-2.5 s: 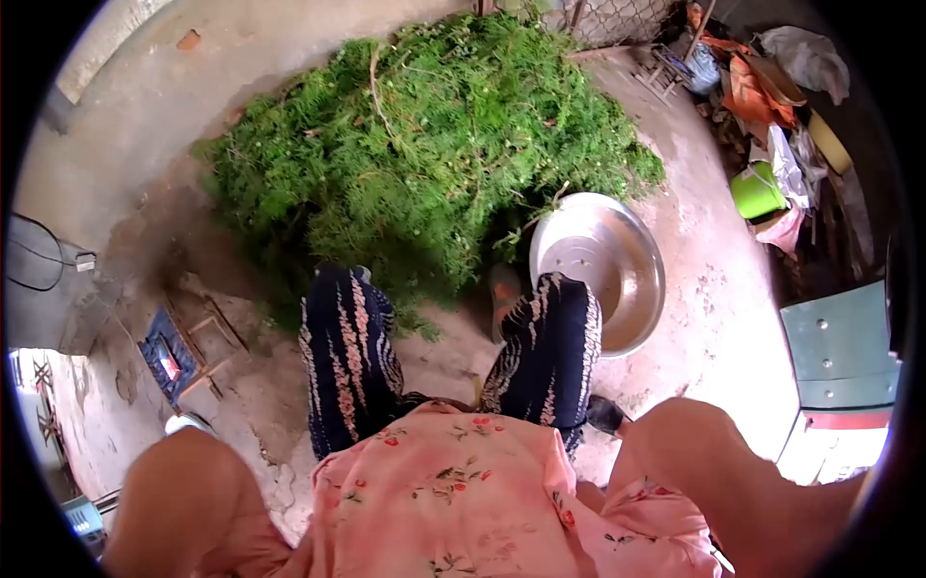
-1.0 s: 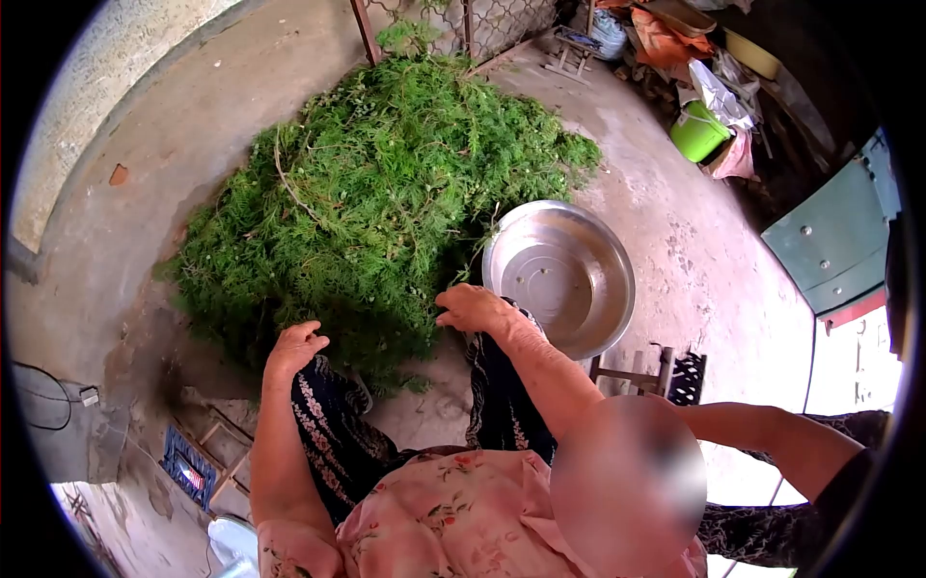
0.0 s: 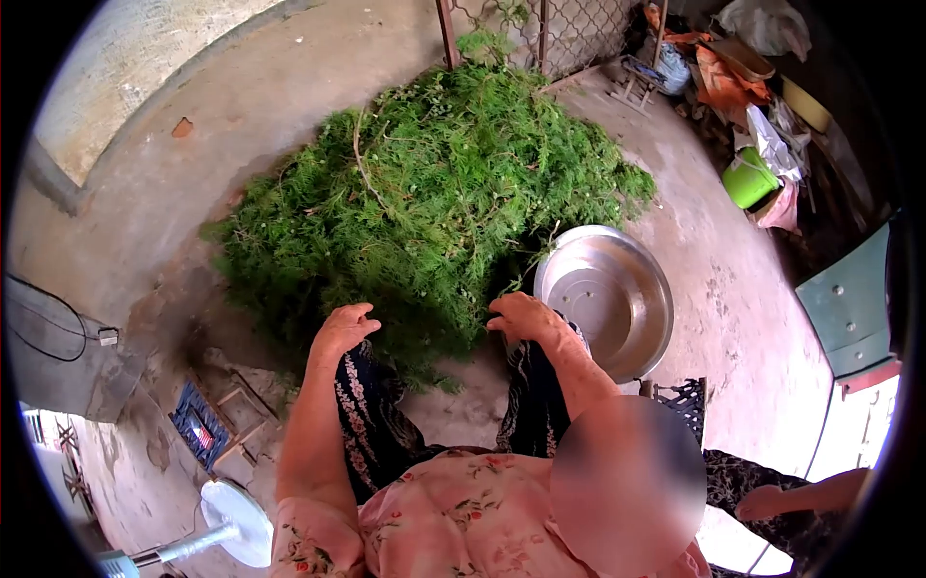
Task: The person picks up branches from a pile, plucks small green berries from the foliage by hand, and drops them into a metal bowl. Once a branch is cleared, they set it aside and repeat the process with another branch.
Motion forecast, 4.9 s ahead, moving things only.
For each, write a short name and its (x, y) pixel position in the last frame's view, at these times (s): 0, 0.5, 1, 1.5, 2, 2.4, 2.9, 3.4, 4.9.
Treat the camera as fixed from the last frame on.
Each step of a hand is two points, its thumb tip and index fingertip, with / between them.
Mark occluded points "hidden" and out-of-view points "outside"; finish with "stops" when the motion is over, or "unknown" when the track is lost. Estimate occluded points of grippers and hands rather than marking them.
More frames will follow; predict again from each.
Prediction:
left hand: (377, 324)/(368, 308) (381, 327)/(372, 307) (385, 321)/(379, 298) (412, 323)/(408, 300) (417, 332)/(412, 308) (365, 332)/(356, 316) (357, 334)/(348, 320) (372, 322)/(368, 309) (392, 226)/(395, 221)
right hand: (489, 324)/(497, 316) (481, 323)/(490, 314) (484, 318)/(490, 299) (576, 453)/(582, 445) (590, 414)/(587, 410) (609, 367)/(607, 364) (616, 415)/(619, 404) (560, 422)/(564, 421) (452, 195)/(448, 205)

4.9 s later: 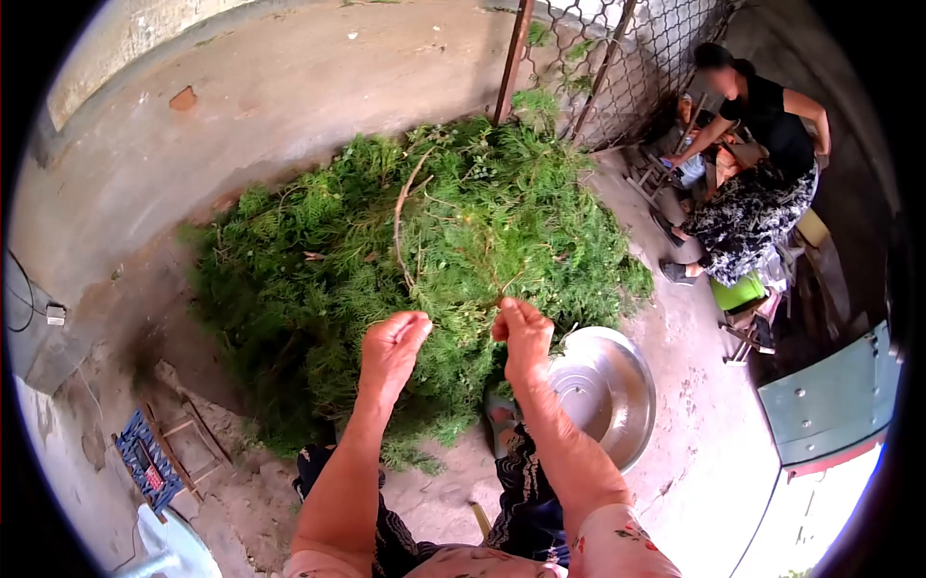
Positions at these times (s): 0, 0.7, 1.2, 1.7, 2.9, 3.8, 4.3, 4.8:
small cypress sprig with berries: (489, 267) (442, 324) (472, 311) (472, 319) (484, 336) (489, 337) (495, 338) (478, 335)
left hand: (430, 327)/(429, 317) (452, 320)/(445, 307) (474, 331)/(466, 319) (480, 337)/(473, 318) (485, 349)/(475, 356) (483, 336)/(487, 335) (495, 346)/(496, 352) (483, 336)/(481, 336)
right hand: (505, 301)/(496, 310) (474, 378)/(476, 372) (501, 327)/(505, 315) (490, 333)/(497, 325) (521, 326)/(510, 316) (520, 325)/(507, 321) (528, 314)/(518, 320) (517, 323)/(511, 322)

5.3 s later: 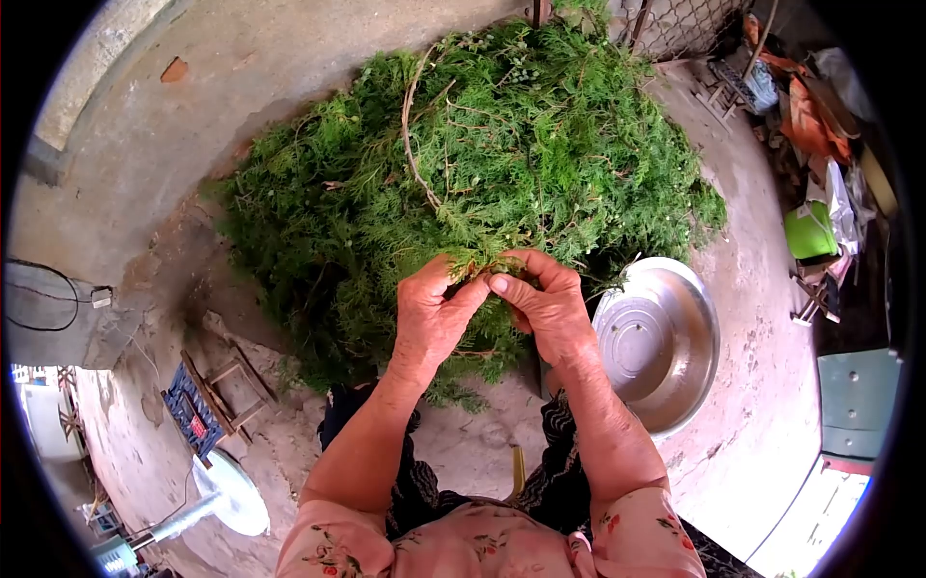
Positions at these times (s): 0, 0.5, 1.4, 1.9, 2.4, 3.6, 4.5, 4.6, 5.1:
small cypress sprig with berries: (475, 267) (476, 286) (481, 275) (477, 281) (470, 277) (456, 302) (453, 296) (450, 293) (486, 293)
left hand: (487, 278)/(480, 268) (465, 265)/(469, 261) (484, 286)/(493, 274) (488, 285)/(488, 286) (493, 281)/(492, 280) (469, 256)/(489, 262) (485, 272)/(500, 270) (490, 273)/(497, 271) (522, 296)/(518, 292)
right hand: (498, 276)/(499, 261) (519, 266)/(509, 262) (502, 276)/(497, 265) (542, 268)/(524, 270) (514, 279)/(506, 269) (624, 336)/(644, 335) (490, 334)/(483, 339) (485, 341)/(477, 343) (524, 291)/(527, 277)

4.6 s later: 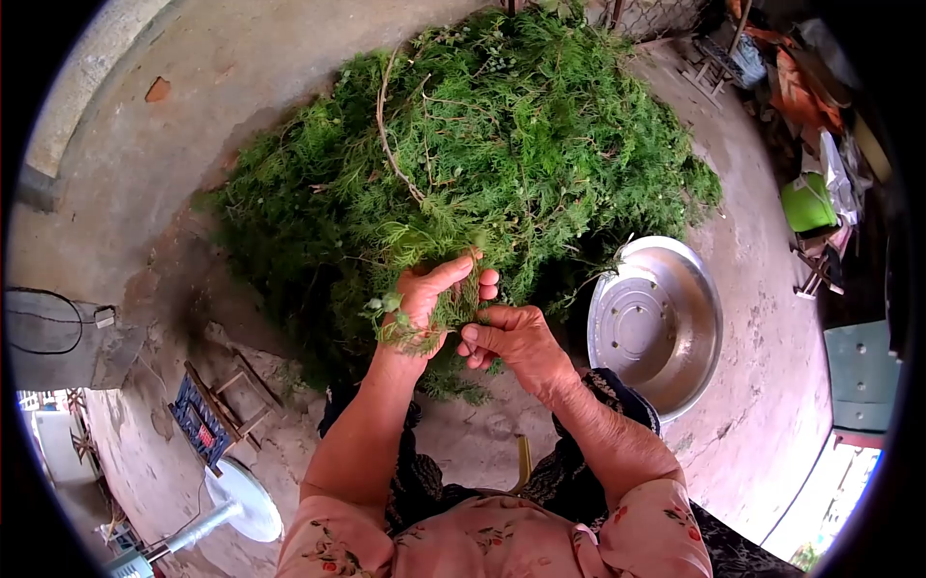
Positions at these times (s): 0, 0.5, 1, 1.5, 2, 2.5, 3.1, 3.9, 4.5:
small cypress sprig with berries: (431, 283) (466, 281) (446, 280) (476, 279) (500, 275) (491, 267) (484, 270) (471, 293) (436, 286)
left hand: (468, 260)/(477, 258) (502, 281)/(499, 277) (478, 274)/(490, 286) (460, 255)/(479, 257) (499, 288)/(495, 249) (499, 287)/(498, 276) (486, 273)/(489, 280) (453, 252)/(456, 271) (418, 241)/(414, 244)
right hand: (469, 329)/(462, 332) (504, 275)/(508, 261) (540, 251)/(524, 257) (509, 275)/(501, 272) (530, 261)/(519, 258) (516, 267)/(510, 260) (533, 259)/(515, 262) (622, 292)/(622, 292) (616, 296)/(619, 290)

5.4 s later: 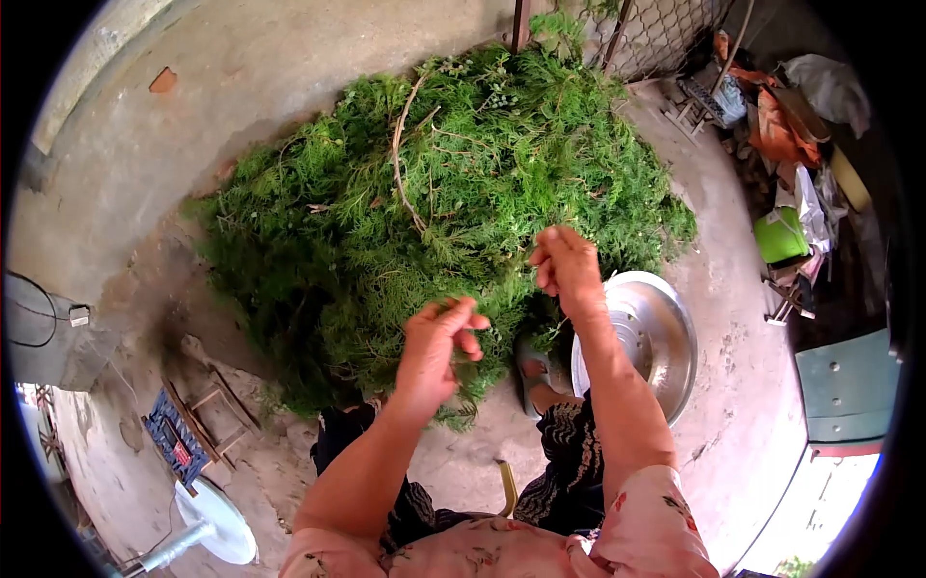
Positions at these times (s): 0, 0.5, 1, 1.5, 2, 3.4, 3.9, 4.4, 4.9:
thin-stemmed cypress branch: (506, 267) (430, 290) (404, 304) (431, 314) (427, 304) (339, 285) (345, 300) (452, 388) (466, 469)
cypress branch with thick curved stem: (421, 228) (421, 228) (421, 228) (421, 228) (421, 228) (399, 238) (512, 208) (580, 314) (497, 480)
left hand: (466, 303)/(472, 302) (410, 265)/(424, 269) (396, 255)/(391, 260) (429, 257)/(427, 253) (435, 261)/(427, 259) (333, 251)/(338, 270) (341, 253)/(350, 268) (468, 356)/(481, 361) (491, 427)/(516, 420)
right hand: (542, 239)/(536, 248) (530, 330)/(512, 341) (506, 348)/(496, 341) (619, 336)/(616, 339) (621, 315)/(617, 318) (397, 246)/(406, 234) (538, 198)/(527, 206) (552, 320)/(558, 340) (498, 484)/(501, 466)

